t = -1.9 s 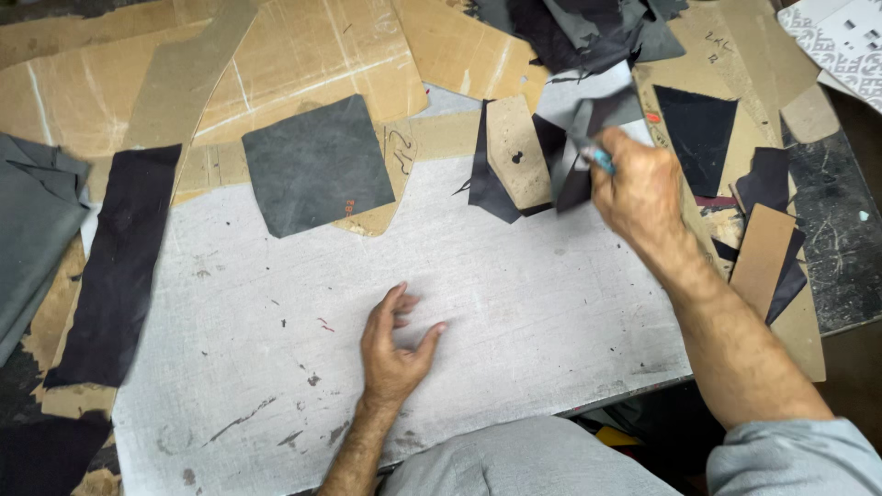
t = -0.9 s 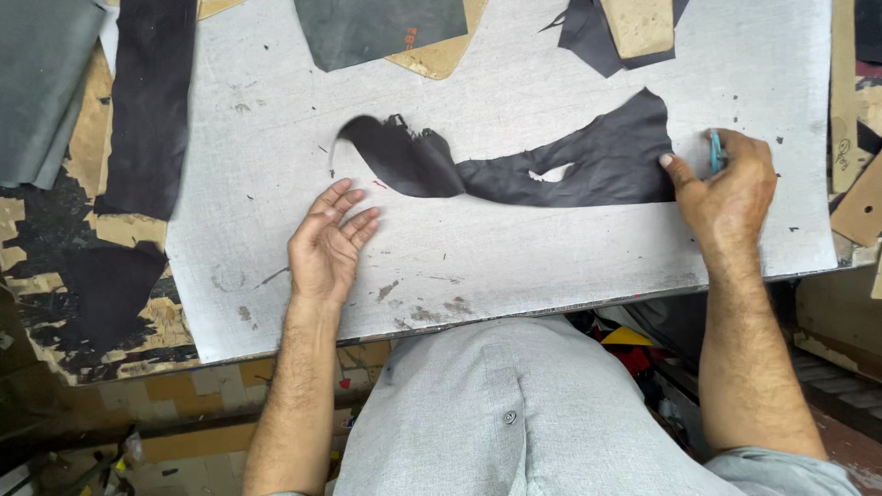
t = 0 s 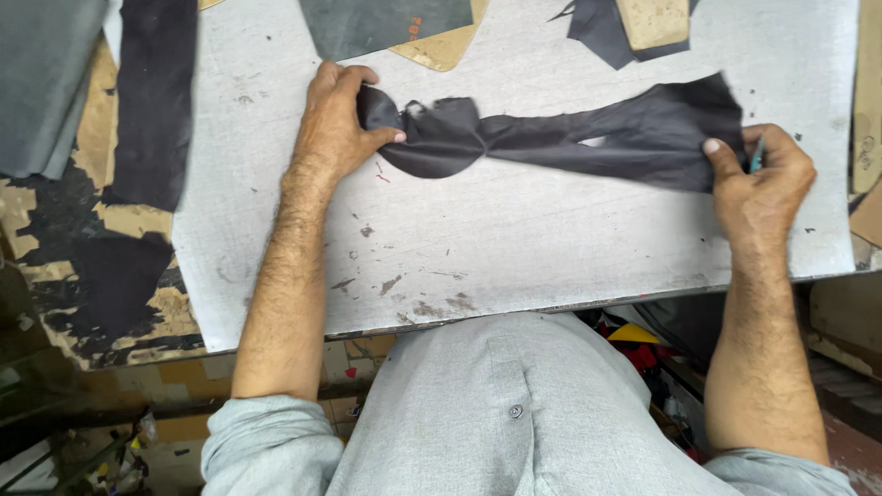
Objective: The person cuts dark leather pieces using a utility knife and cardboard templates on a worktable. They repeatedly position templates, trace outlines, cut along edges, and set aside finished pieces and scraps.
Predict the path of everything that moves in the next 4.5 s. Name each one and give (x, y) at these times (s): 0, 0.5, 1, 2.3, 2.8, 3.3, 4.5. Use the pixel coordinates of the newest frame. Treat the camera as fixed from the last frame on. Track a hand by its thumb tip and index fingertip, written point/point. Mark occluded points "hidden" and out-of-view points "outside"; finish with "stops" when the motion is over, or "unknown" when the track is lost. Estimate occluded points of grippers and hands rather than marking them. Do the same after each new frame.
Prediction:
blue utility knife: (758, 154) (764, 151) (702, 169) (721, 148) hidden hidden (723, 142)
curved leather offcut with hole: (537, 138) (535, 112) (497, 154) (617, 160) (184, 197) (105, 248) (109, 269)
left hand: (404, 143)/(376, 89) (344, 122)/(349, 139) (345, 191)/(345, 194) (547, 153)/(544, 146) (159, 210)/(161, 187) (135, 310)/(96, 337) (384, 201)/(342, 195)
right hand: (709, 148)/(717, 155) (733, 129)/(732, 149) (669, 164)/(680, 170) (703, 146)/(688, 164) unknown

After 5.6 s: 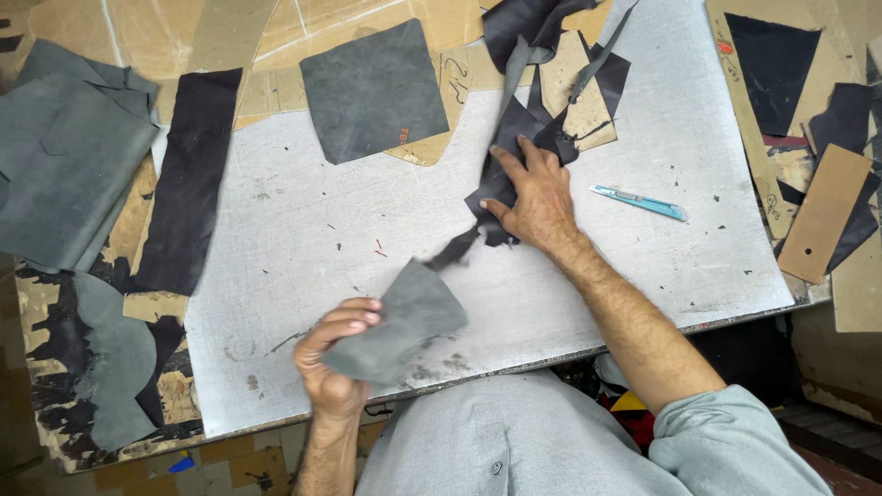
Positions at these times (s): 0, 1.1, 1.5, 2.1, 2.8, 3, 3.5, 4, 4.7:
long ragged leather offcut: (482, 214) (462, 229) (423, 233) (473, 232) (497, 260) (479, 309) (421, 300) (377, 224) (465, 265)
left hand: (365, 341)/(363, 333) (345, 303)/(324, 289) (207, 293)/(172, 291) (291, 274)/(252, 254) (476, 342)/(413, 263) (459, 337)/(468, 289) (402, 407)/(397, 306) (244, 315)/(231, 302) (432, 285)/(403, 266)
right hand: (489, 203)/(509, 145) (531, 155)/(551, 145) (486, 244)/(472, 238) (602, 196)/(608, 196) (520, 286)/(515, 290) (521, 274)/(517, 279) (557, 150)/(569, 134) (561, 158)/(565, 147) (555, 297)/(556, 283)

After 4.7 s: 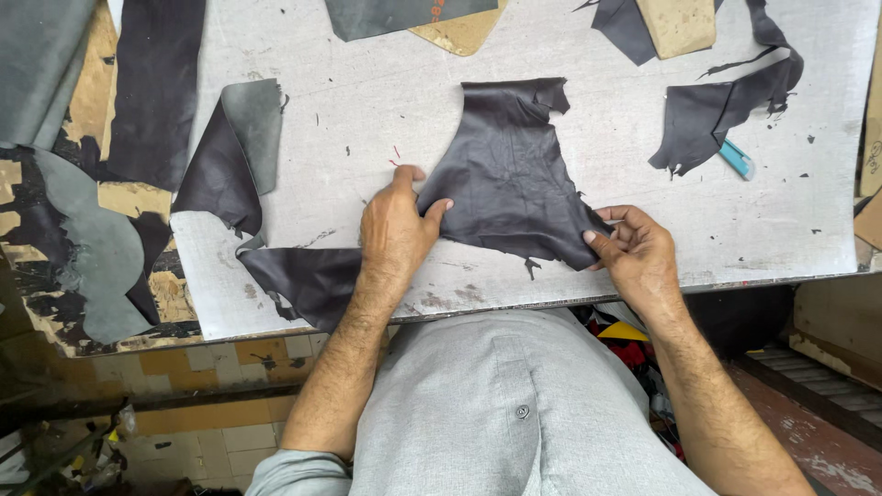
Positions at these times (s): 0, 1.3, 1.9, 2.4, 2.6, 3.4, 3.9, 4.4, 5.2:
long ragged leather offcut: (489, 186) (489, 195) (518, 176) (513, 171) (482, 191) (508, 196) stops
tapered cardboard template: (678, 23) (678, 23) (678, 23) (678, 23) (678, 23) (678, 23) outside outside outside
cut dark leather piece: (624, 30) (624, 30) (624, 30) (624, 30) (624, 30) (624, 30) outside outside outside
left hand: (451, 207)/(419, 182) (430, 120)/(430, 97) (531, 240)/(493, 155) (490, 313)/(498, 266) (469, 318)/(478, 297) (438, 245)/(439, 222) (447, 251)/(438, 227) (449, 253)/(440, 230) (442, 247)/(438, 227)
right hand: (587, 235)/(590, 219) (589, 197)/(590, 197) (592, 154)/(609, 165) (515, 290)/(495, 210) (516, 241)/(499, 146) (570, 88)/(601, 42) outside outside outside

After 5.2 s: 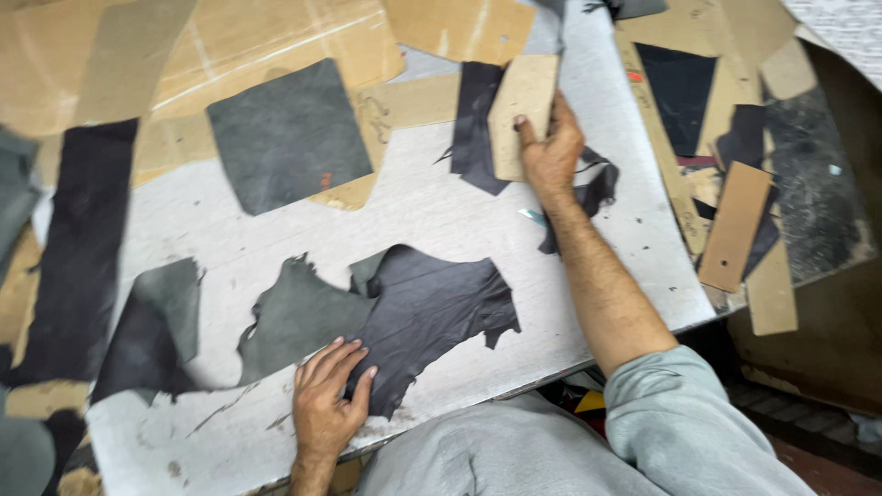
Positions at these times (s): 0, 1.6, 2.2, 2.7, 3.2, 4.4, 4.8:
tapered cardboard template: (522, 117) (514, 124) (514, 136) stops
thin trailing leather strip: (595, 190) (595, 190) (595, 190) (596, 192) (596, 194) (594, 189) (579, 206)
bunch of leather scraps: hidden outside outside outside outside outside (457, 59)
left hand: (372, 372)/(365, 353) (360, 373)/(354, 359) (361, 386)/(353, 367) (369, 387)/(359, 365) (366, 387)/(357, 367) (373, 393)/(359, 370) (383, 370)/(302, 301)
right hand: (522, 115)/(553, 82) (510, 131)/(525, 108) outside unknown

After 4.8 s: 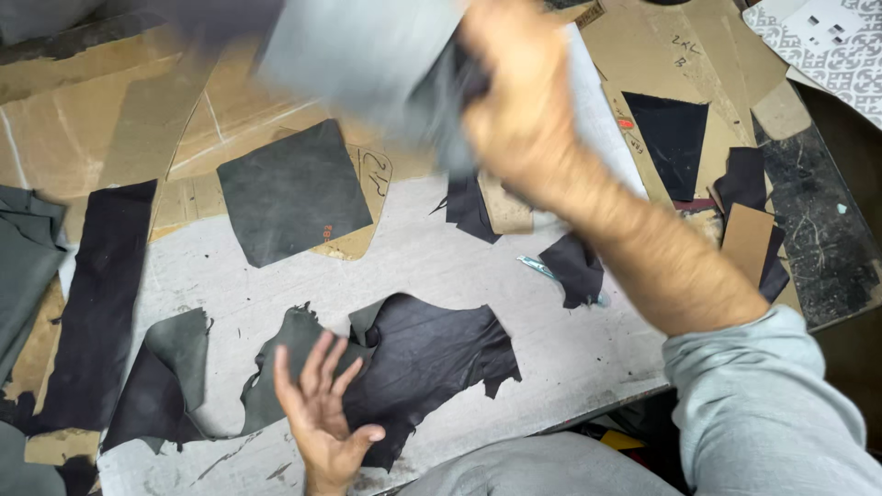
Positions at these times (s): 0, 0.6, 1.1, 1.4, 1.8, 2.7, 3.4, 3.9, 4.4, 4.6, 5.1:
long ragged leather offcut: (427, 358) (427, 358) (427, 358) (427, 358) (395, 379) (399, 337) hidden hidden hidden hidden hidden
thin trailing leather strip: (577, 249) (542, 290) (549, 273) (408, 363) (309, 389) (438, 381) hidden hidden hidden hidden hidden
bunch of leather scraps: (443, 125) (122, 447) outside outside outside (197, 462) (200, 472) (244, 405) (197, 351) (218, 346) (199, 356)
squarish dark leather scrap: hidden hidden hidden hidden hidden hidden hidden (317, 332) (430, 263) stops
left hand: (375, 426)/(300, 355) outside/(103, 407) outside outside outside (192, 467)/(218, 431) (206, 478)/(225, 437) (270, 434)/(293, 357) (226, 359)/(145, 311) (242, 349)/(145, 303) (289, 374)/(282, 377)

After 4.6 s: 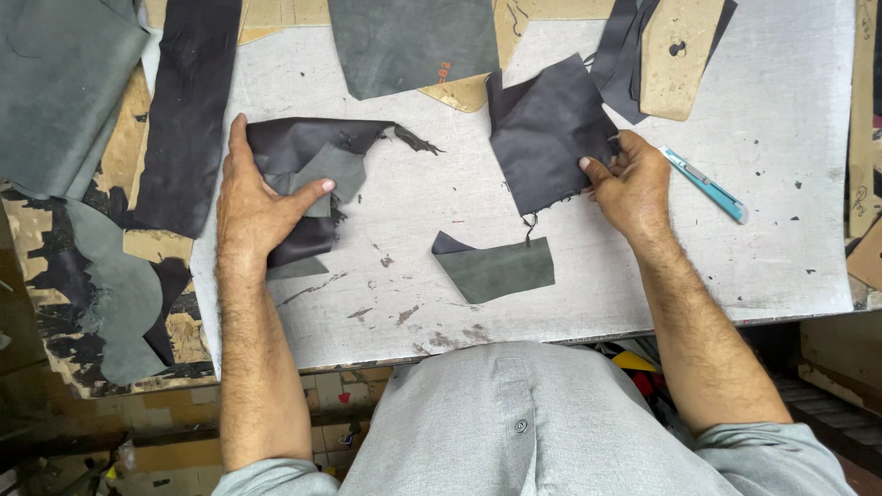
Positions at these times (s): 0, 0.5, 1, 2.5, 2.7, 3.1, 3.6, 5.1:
squarish dark leather scrap: (551, 135) (563, 134) (563, 134) (497, 218) (567, 180) (692, 140) (663, 162) (608, 252)
narrow jagged leather scrap: hidden (356, 208) (509, 215) hidden hidden (585, 186) (566, 205) hidden
small rectangular leather piece: (496, 269) (496, 269) (496, 269) (464, 233) (484, 217) (474, 203) (414, 210) (826, 108)
left hand: (333, 189)/(237, 115) (386, 223)/(376, 225) (440, 252)/(428, 215) (479, 222)/(481, 221) (476, 222)/(472, 219) (440, 239)/(437, 227) (370, 199)/(359, 166) (788, 115)/(836, 72)
right hand: (584, 161)/(596, 153) (574, 188)/(574, 172) (558, 221)/(550, 234) (508, 242)/(496, 195) (586, 183)/(568, 155) (683, 140)/(684, 135) (664, 173)/(654, 169) (627, 250)/(631, 222)

